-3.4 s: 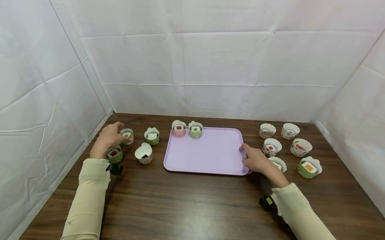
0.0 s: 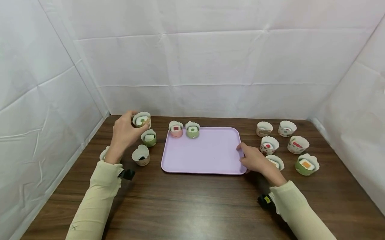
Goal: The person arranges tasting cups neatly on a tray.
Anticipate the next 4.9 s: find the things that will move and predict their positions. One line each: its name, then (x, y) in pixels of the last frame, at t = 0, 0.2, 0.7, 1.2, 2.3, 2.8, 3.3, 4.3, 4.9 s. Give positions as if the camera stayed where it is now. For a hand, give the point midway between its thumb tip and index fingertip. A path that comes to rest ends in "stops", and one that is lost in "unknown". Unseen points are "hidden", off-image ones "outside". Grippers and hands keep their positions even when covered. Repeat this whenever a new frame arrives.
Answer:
white floral paper cup with green-dot sushi piece: (142, 121) (149, 121) (169, 118) (187, 120) (212, 126) (212, 130) stops
left hand: (147, 118) (154, 118) (174, 117) (192, 119) (213, 126) (211, 131) (214, 126) (162, 120) (151, 123)

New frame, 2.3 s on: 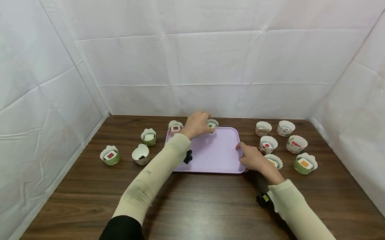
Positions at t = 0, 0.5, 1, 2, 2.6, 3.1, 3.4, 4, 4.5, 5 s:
left hand: (212, 126) (210, 131) (213, 125) (162, 120) (150, 123) (151, 130) (153, 132) (154, 133) (153, 132) (156, 127)

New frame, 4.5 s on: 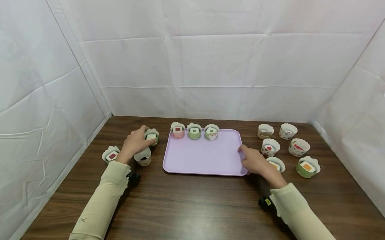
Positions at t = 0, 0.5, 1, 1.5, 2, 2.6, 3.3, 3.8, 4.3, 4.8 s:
green paper cup with pale sushi piece: (152, 137) (153, 131) (155, 129) (162, 130) (177, 133) (198, 135) (222, 134) (230, 130) stops
left hand: (155, 133) (158, 128) (161, 127) (168, 128) (183, 131) (203, 134) (224, 133) (231, 128) (231, 130) (229, 133)

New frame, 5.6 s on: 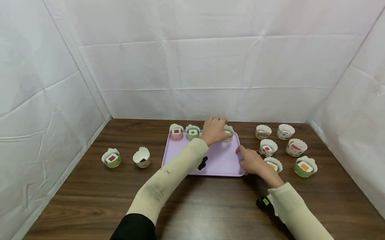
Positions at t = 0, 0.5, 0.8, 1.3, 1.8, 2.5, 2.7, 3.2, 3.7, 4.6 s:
green paper cup with dark red sushi piece: (111, 158) (111, 158) (111, 158) (111, 158) (111, 158) (111, 158) (111, 158) (111, 158) (112, 158) (115, 150)
left hand: (229, 129) (218, 128) (212, 129) (196, 138) (169, 132) (127, 134) (122, 136) (120, 148) (121, 152) (122, 145)

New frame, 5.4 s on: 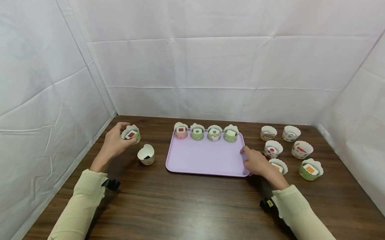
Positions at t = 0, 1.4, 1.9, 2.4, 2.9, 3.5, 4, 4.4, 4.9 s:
green paper cup with dark red sushi piece: (131, 135) (179, 138) (180, 144) stops
left hand: (137, 130) (184, 136) (185, 141) (184, 141) (181, 134) (159, 124) (149, 139) (150, 147) (152, 151)

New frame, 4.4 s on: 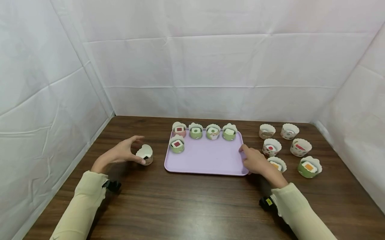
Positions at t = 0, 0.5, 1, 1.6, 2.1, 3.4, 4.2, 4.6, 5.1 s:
white paper cup with black piece: (144, 155) (144, 155) (144, 154) (145, 149) (154, 146) (193, 134) (195, 141) stops
left hand: (149, 148) (150, 152) (150, 153) (152, 148) (160, 144) (196, 132) (200, 139) (200, 139) (191, 132)

